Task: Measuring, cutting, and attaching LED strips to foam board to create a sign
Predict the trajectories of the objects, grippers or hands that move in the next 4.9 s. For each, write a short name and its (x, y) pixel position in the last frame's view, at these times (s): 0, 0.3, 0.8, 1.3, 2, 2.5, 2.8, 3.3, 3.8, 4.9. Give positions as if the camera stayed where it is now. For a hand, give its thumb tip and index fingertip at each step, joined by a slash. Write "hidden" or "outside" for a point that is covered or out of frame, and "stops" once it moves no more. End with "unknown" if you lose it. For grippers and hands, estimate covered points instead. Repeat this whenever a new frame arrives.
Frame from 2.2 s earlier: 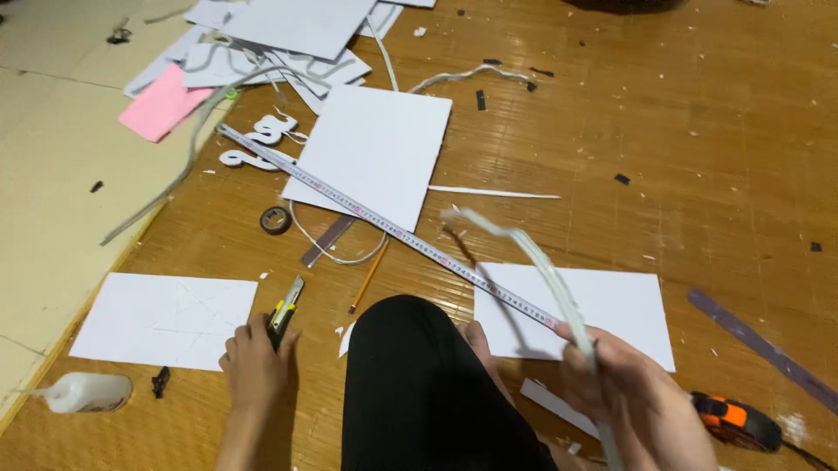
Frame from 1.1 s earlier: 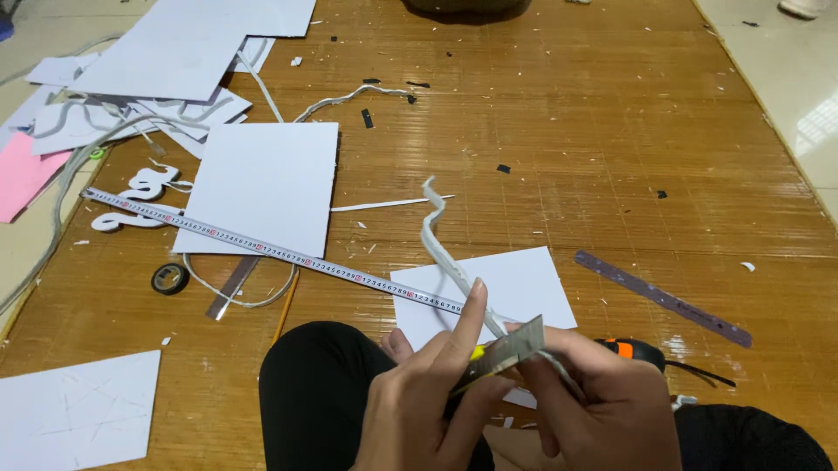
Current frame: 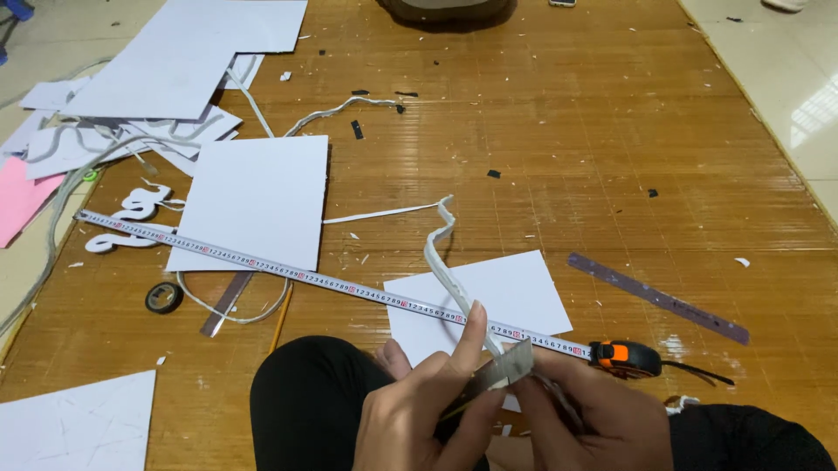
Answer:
yellow and black utility knife: (482, 383) (484, 377) (488, 380) (497, 373) (423, 369) (422, 359) (453, 354) (449, 342) (452, 344) (512, 392)
white LED strip: (487, 334) (490, 333) (489, 316) (499, 318) (476, 334) (461, 323) (483, 304) (500, 311) (501, 313) (517, 328)
left hand: (494, 392)/(485, 313) (495, 388)/(489, 314) (497, 390)/(499, 316) (508, 378)/(513, 327) (493, 365)/(455, 326) (482, 347)/(472, 318) (507, 340)/(497, 312) (506, 333)/(487, 319) (512, 338)/(472, 321) (537, 399)/(508, 316)
right hand: (519, 371)/(500, 356) (504, 375)/(461, 375) (541, 374)/(519, 358) (540, 385)/(536, 366) (541, 395)/(518, 373) (518, 422)/(509, 376) (541, 367)/(522, 355) (538, 381)/(514, 355) (548, 388)/(522, 353) (556, 402)/(518, 351)

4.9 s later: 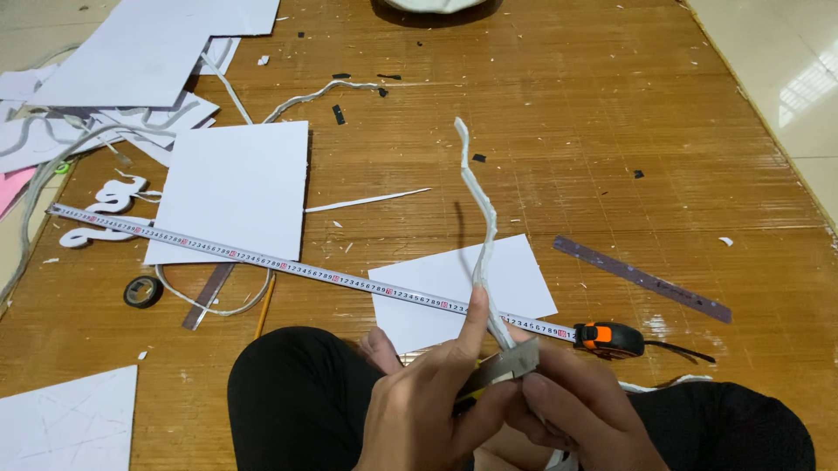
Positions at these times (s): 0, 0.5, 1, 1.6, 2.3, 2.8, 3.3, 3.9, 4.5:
white LED strip: (492, 311) (494, 315) (498, 315) (498, 322) (501, 326) (503, 333) (507, 336) stops
left hand: (510, 382)/(480, 299) (506, 392)/(478, 298) (507, 398)/(479, 297) (514, 379)/(484, 302) (511, 390)/(485, 302) (512, 385)/(492, 309) (509, 381)/(497, 313) (508, 397)/(500, 314) (508, 396)/(499, 309)
right hand: (530, 385)/(495, 335) (525, 388)/(494, 344) (523, 386)/(486, 346) (525, 377)/(486, 336) (525, 381)/(520, 406) (524, 380)/(532, 416) (526, 377)/(542, 423) (528, 391)/(522, 411) (527, 387)/(522, 413)

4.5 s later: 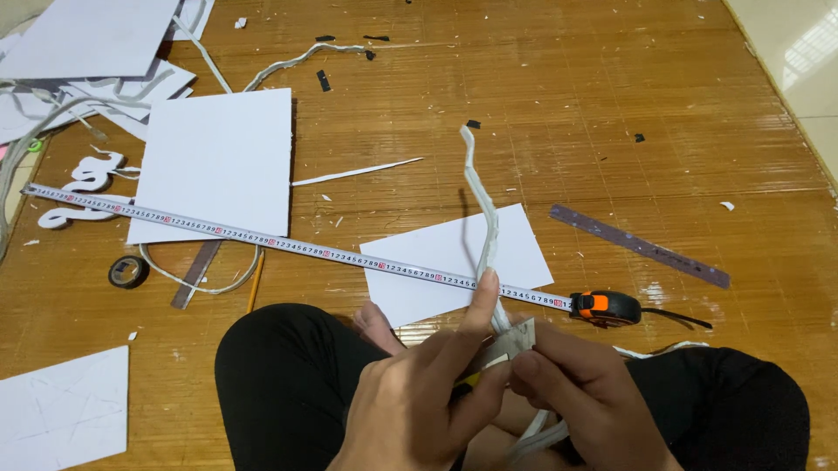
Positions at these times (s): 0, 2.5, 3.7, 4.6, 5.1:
yellow and black utility knife: (487, 357) (469, 245) (536, 303) (532, 312) (529, 311)
white LED strip: (500, 314) (569, 278) (552, 271) stops
left hand: (501, 370)/(491, 280) (486, 253)/(488, 207) (561, 313)/(558, 241) stops
right hand: (521, 360)/(516, 387) (587, 315)/(565, 331) (571, 313)/(537, 305) (571, 308)/(559, 335) (575, 309)/(556, 311)

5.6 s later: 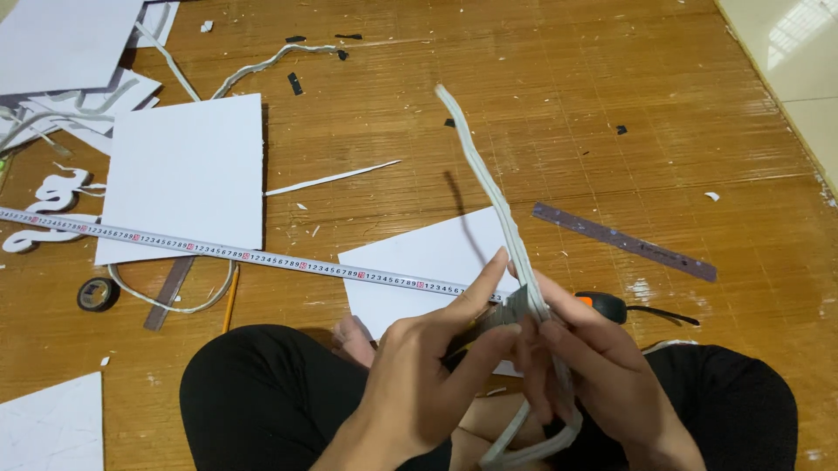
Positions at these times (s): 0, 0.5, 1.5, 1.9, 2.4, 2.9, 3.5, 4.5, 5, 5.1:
yellow and black utility knife: (482, 327) (484, 347) (448, 364) (453, 362) (460, 349) (460, 355) (467, 363) (461, 351) (439, 348) (453, 359)
white LED strip: (528, 281) (512, 283) (463, 257) (463, 253) (452, 260) (458, 261) (457, 264) (462, 279) (455, 272) (453, 269)
left hand: (506, 330)/(502, 257) (512, 352)/(510, 263) (480, 369)/(463, 273) (487, 366)/(470, 269) (483, 354)/(468, 265) (489, 360)/(477, 267) (494, 366)/(477, 269) (493, 354)/(459, 253) (470, 347)/(429, 245) (487, 361)/(440, 255)
right hand: (542, 327)/(510, 266) (548, 361)/(510, 297) (507, 349)/(462, 315) (507, 346)/(477, 325) (504, 337)/(510, 370) (503, 342)/(479, 309) (510, 351)/(487, 330) (509, 339)/(486, 342) (511, 348)/(473, 294) (511, 349)/(476, 297)

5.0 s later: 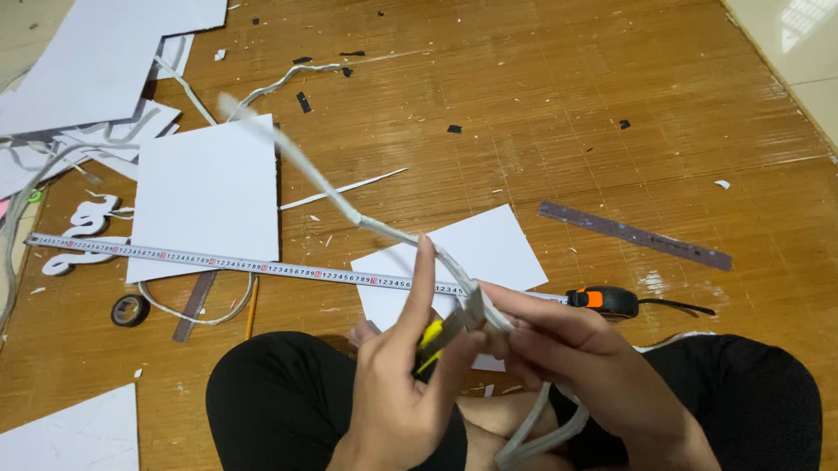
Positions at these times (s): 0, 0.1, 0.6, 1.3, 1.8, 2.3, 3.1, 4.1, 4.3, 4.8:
yellow and black utility knife: (440, 340) (453, 349) stops
white LED strip: (454, 270) (453, 267) (448, 261) (451, 279) (503, 256) (464, 254) (459, 251) (455, 251) (454, 251) (460, 271)
left hand: (469, 338)/(426, 244) (486, 350)/(437, 253) (487, 356)/(458, 268) (487, 348)/(430, 259) (493, 358)/(429, 255) (486, 356)/(460, 268) (479, 360)/(460, 272) (477, 349)/(460, 273) (476, 358)/(456, 271) (481, 360)/(450, 259)
right hand: (511, 338)/(473, 290) (511, 340)/(477, 293) (505, 351)/(480, 302) (505, 339)/(486, 302) (529, 331)/(490, 282) (506, 354)/(480, 286) (501, 348)/(482, 297) (499, 348)/(480, 344) (499, 348)/(476, 303) (505, 352)/(476, 348)

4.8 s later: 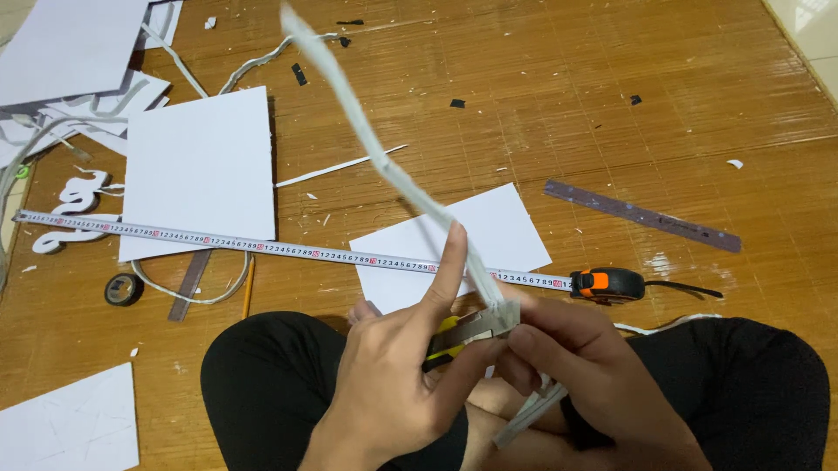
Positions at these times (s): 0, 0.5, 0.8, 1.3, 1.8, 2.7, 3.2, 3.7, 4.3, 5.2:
white LED strip: (467, 249) (465, 235) (462, 237) (472, 251) (477, 282) (474, 242) (453, 234) (451, 233) (452, 240) (447, 250)
left hand: (490, 343)/(458, 235) (489, 341)/(457, 240) (487, 333)/(456, 239) (490, 329)/(458, 239) (502, 341)/(451, 236) (502, 348)/(465, 246) (487, 334)/(459, 241) (487, 336)/(457, 245) (493, 329)/(467, 252) (481, 325)/(484, 270)
right hand: (515, 334)/(483, 330) (510, 334)/(476, 303) (507, 324)/(481, 289) (510, 320)/(496, 283) (518, 333)/(524, 366) (525, 347)/(488, 333) (509, 331)/(515, 361) (510, 332)/(490, 341) (509, 325)/(511, 355) (500, 336)/(489, 337)

